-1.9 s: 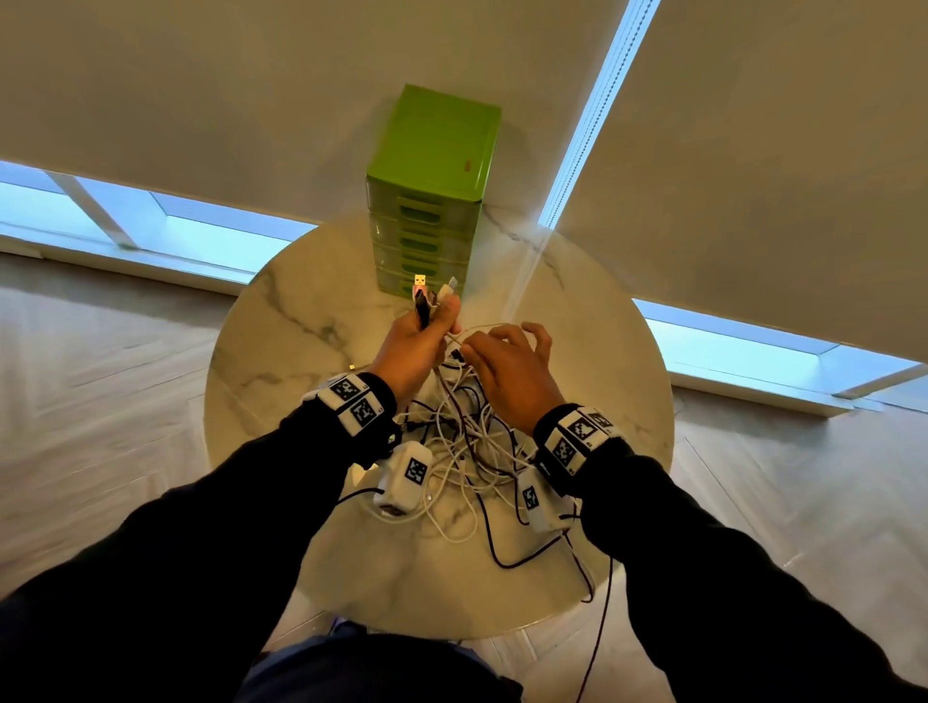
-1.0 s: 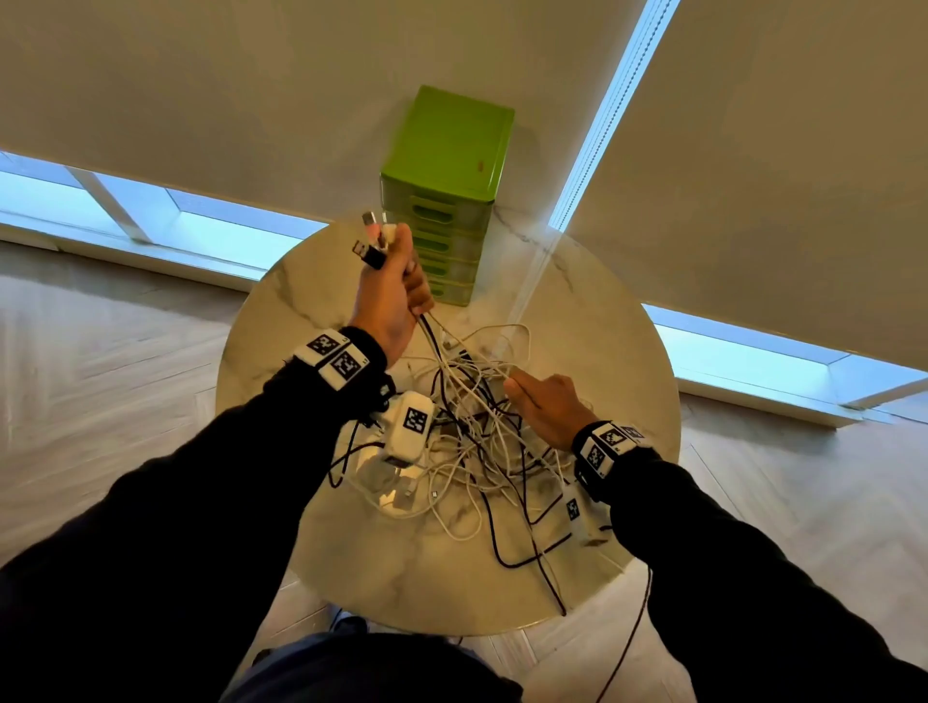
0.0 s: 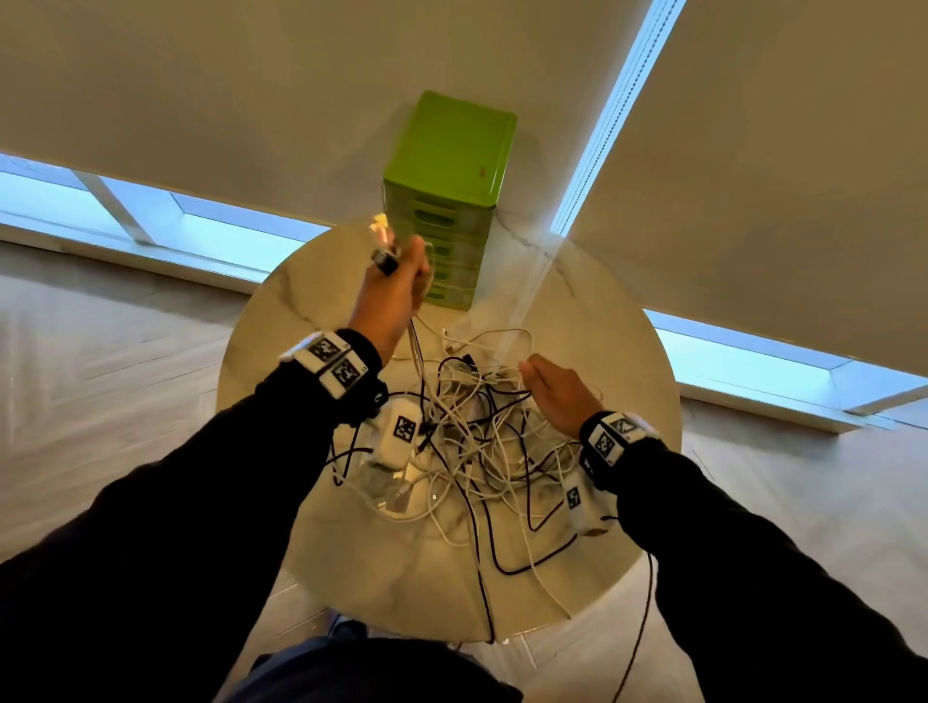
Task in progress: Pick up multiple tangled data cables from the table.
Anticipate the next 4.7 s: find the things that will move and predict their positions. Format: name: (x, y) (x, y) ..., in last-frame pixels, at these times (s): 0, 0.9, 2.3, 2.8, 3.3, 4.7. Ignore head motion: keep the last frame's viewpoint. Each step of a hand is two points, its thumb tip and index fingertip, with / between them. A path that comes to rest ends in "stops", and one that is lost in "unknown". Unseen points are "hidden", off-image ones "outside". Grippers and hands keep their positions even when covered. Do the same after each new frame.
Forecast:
bunch of black and white data cables: (447, 380) (433, 386) (435, 380) (457, 385) (459, 390) (494, 410)
left hand: (412, 239)/(422, 274) (365, 216)/(379, 245) (391, 225)/(407, 261) (451, 306)/(455, 340) (456, 321)/(453, 349) (514, 318)/(520, 321)
right hand: (520, 364)/(527, 385) (496, 376)/(501, 399) (483, 346)/(486, 369) (461, 329)/(462, 344) (471, 360)/(473, 363) (515, 364)/(512, 368)

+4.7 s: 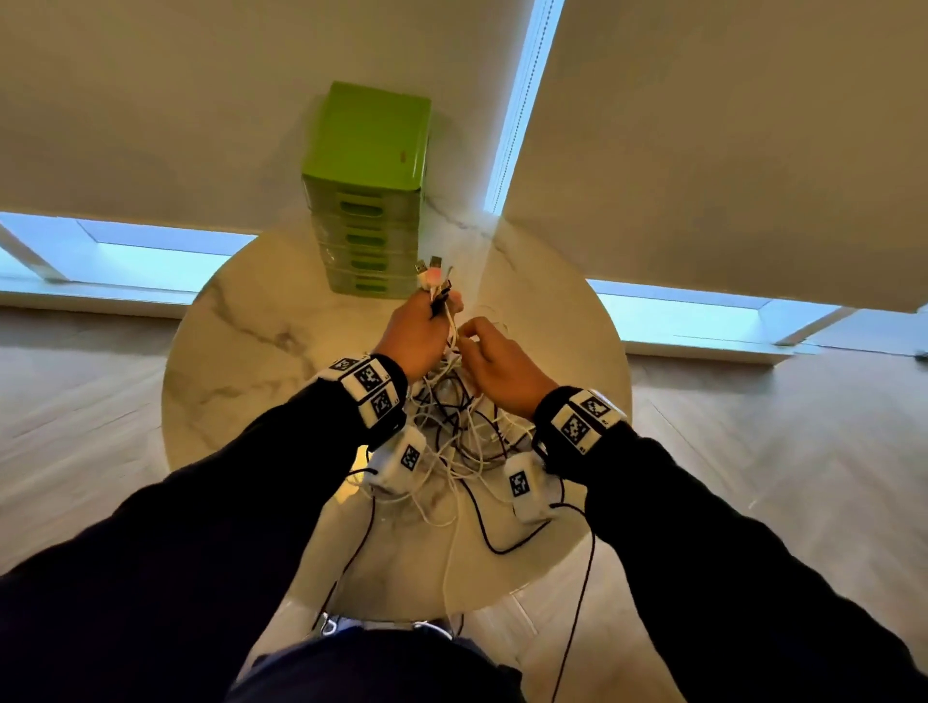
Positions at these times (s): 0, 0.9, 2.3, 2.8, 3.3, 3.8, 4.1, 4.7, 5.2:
bunch of black and white data cables: (447, 388) (540, 466) (527, 455) (518, 442) (526, 455) (538, 437) (532, 460) (531, 436) (529, 443)
left hand: (452, 296)/(460, 299) (604, 425)/(611, 435) (584, 372)/(588, 408) (561, 345)/(566, 382) (584, 361)/(572, 406) (568, 362)/(550, 383) (584, 397)/(573, 413) (595, 369)/(560, 362) (588, 363)/(598, 379)
right hand: (459, 340)/(458, 345) (572, 456)/(569, 447) (531, 457)/(529, 457) (575, 535)/(595, 475) (514, 459)/(504, 477) (582, 485)/(611, 504) (536, 466)/(539, 465) (545, 420)/(552, 442) (556, 399)/(540, 402)

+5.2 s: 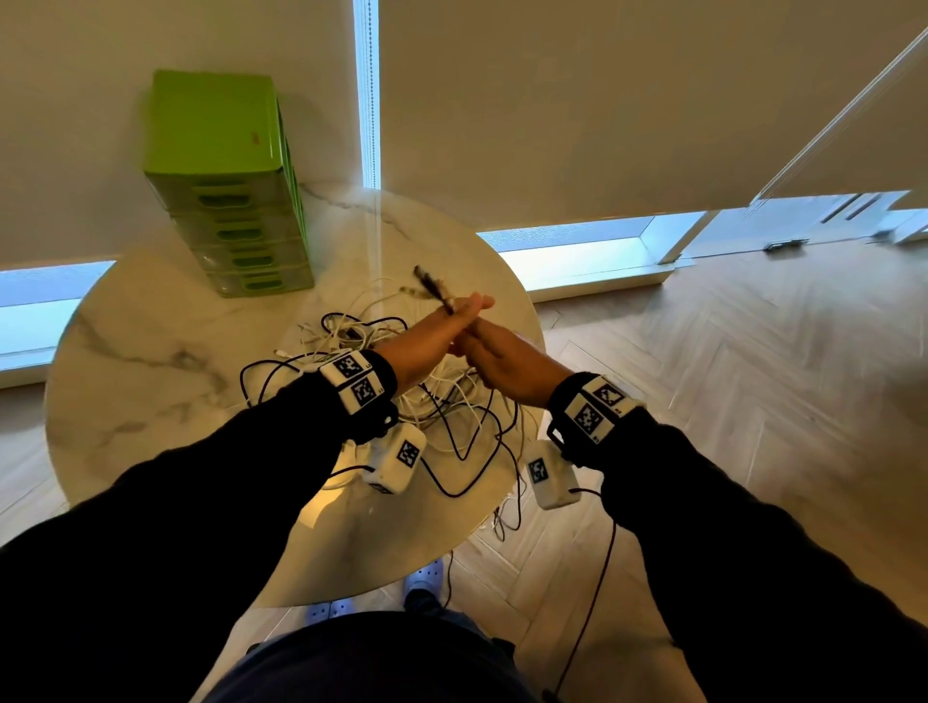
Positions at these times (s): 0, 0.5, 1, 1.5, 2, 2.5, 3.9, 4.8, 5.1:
bunch of black and white data cables: (447, 380) (404, 368) (337, 377) (337, 387) (340, 350) (334, 363) (307, 347) (319, 343) (316, 353)
left hand: (478, 292)/(495, 308) (363, 277)/(361, 311) (265, 278)/(268, 311) (287, 302)/(288, 331) (307, 282)/(311, 301) (270, 274)/(295, 302) (155, 211)/(192, 243) (228, 235)/(246, 251) (214, 219)/(237, 234)
right hand: (459, 332)/(448, 340) (478, 380)/(490, 379) (399, 401)/(393, 399) (353, 325)/(350, 328) (316, 275)/(308, 283) (323, 320)/(335, 331) (394, 337)/(407, 348) (378, 336)/(397, 353) (387, 312)/(402, 329)

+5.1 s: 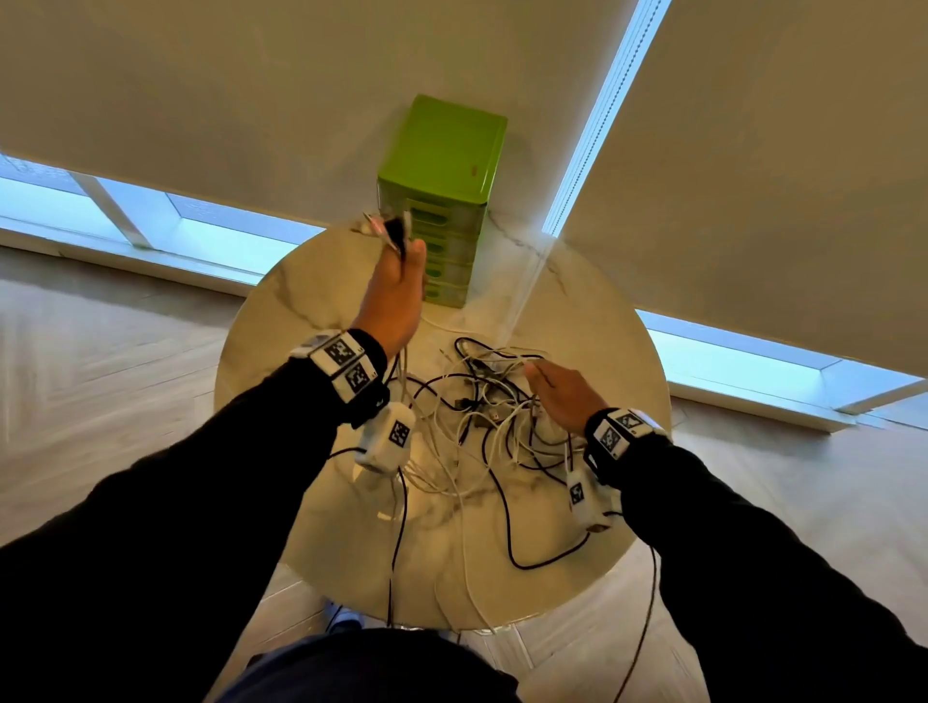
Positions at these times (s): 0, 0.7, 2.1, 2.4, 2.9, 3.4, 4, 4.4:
bunch of black and white data cables: (447, 380) (454, 381) (553, 450) (546, 453) (550, 460) (551, 448) (580, 469) (566, 435)
left hand: (419, 238)/(429, 253) (437, 263)/(437, 262) (584, 366)/(582, 386) (581, 370)/(580, 388) (579, 375)/(571, 392) (564, 360)/(565, 386) (639, 406)/(623, 417) (608, 363)/(591, 379)
right hand: (525, 366)/(531, 387) (513, 389)/(524, 418) (614, 512)/(617, 455) (563, 447)/(568, 433) (572, 495)/(587, 444) (609, 449)/(608, 476) (541, 471)/(538, 447) (635, 444)/(651, 481)

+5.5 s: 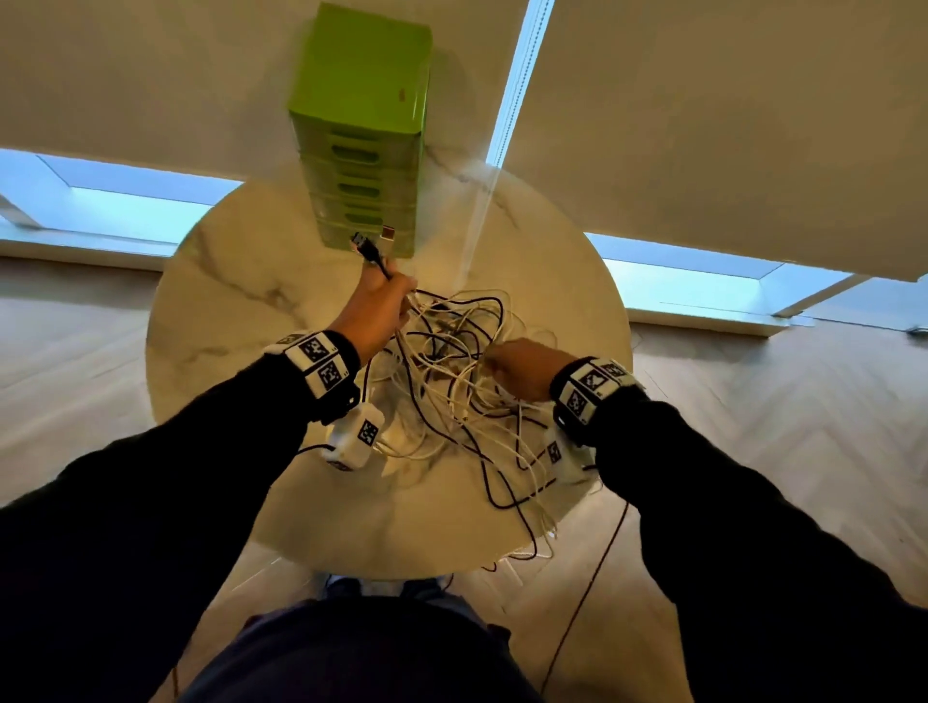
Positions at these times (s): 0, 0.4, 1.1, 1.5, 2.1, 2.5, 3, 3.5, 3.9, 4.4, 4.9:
bunch of black and white data cables: (435, 359) (422, 381) (424, 368) (425, 347) (418, 355) (393, 332) (392, 338) (379, 328) (395, 342) (391, 332) (368, 350)
left hand: (407, 282)/(396, 274) (399, 319)/(385, 309) (404, 316)/(390, 310) (403, 258)/(392, 265) (368, 231)/(365, 241) (285, 174)/(311, 202) (350, 228)/(383, 269) (264, 174)/(296, 201) (376, 239)/(395, 273) (335, 215)/(350, 234) (309, 207)/(335, 230)
right hand: (498, 366)/(492, 371) (448, 358)/(448, 368) (433, 278)/(432, 273) (411, 242)/(409, 243) (413, 310)/(412, 332) (462, 310)/(469, 329) (382, 259)/(377, 268) (463, 317)/(466, 334) (406, 253)/(410, 277) (436, 315)/(449, 334) (450, 297)/(454, 317)

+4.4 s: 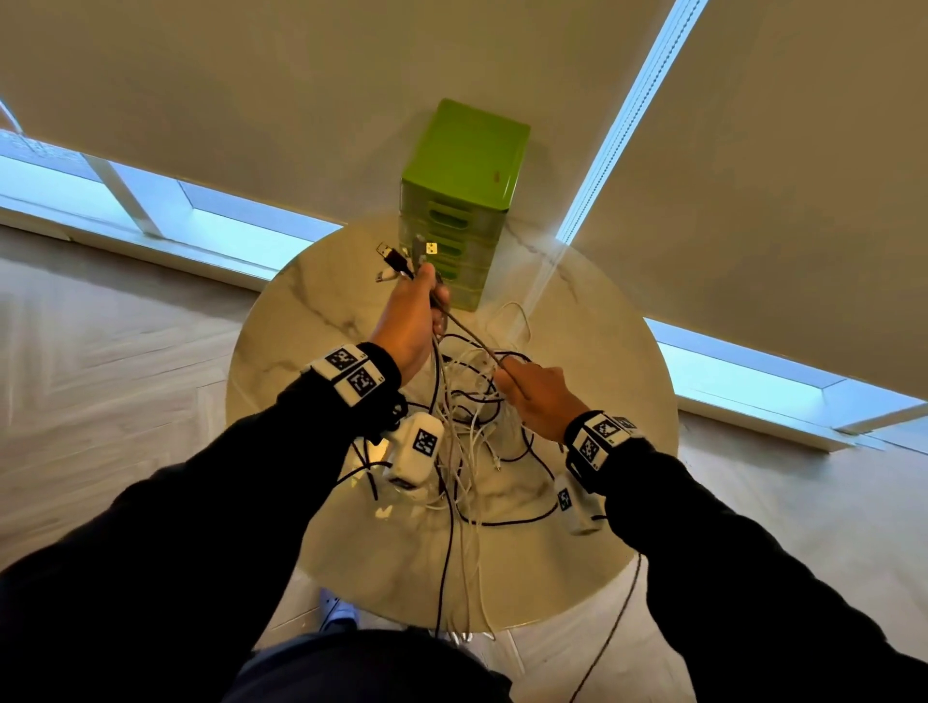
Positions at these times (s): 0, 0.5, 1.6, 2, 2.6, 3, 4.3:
bunch of black and white data cables: (452, 377) (429, 389) (430, 401) (467, 409) (575, 438) (604, 474) (566, 441)
left hand: (426, 268)/(436, 286) (409, 260)/(425, 281) (418, 286)/(417, 275) (501, 310)/(497, 310) (632, 380)/(633, 390) (654, 418)/(664, 427) (607, 364)/(606, 385)
right hand: (495, 368)/(503, 388) (510, 354)/(510, 373) (510, 370)/(490, 352) (478, 364)/(478, 327) (652, 528)/(657, 507) (609, 500)/(609, 500) (640, 553)/(640, 549)

